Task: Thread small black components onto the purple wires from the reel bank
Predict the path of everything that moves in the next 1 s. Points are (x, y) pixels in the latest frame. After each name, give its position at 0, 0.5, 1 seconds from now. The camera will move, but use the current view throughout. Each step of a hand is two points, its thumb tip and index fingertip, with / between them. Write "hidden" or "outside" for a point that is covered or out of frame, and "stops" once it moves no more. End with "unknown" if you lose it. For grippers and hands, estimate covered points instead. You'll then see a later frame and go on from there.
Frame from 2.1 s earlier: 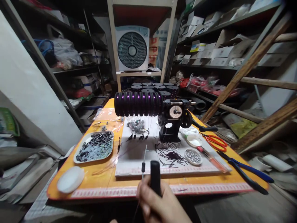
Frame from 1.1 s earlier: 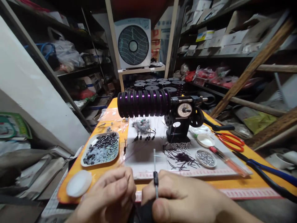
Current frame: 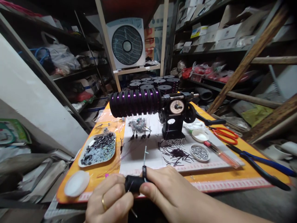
black cylindrical handle tool: (135, 184) (135, 184) (140, 189)
purple wire with black components: (144, 172) (143, 173) (151, 176)
left hand: (124, 190)/(134, 205) (128, 197)/(136, 208) (134, 200)/(138, 212)
right hand: (140, 184)/(147, 197) (140, 189)/(148, 193) (145, 190)/(148, 195)

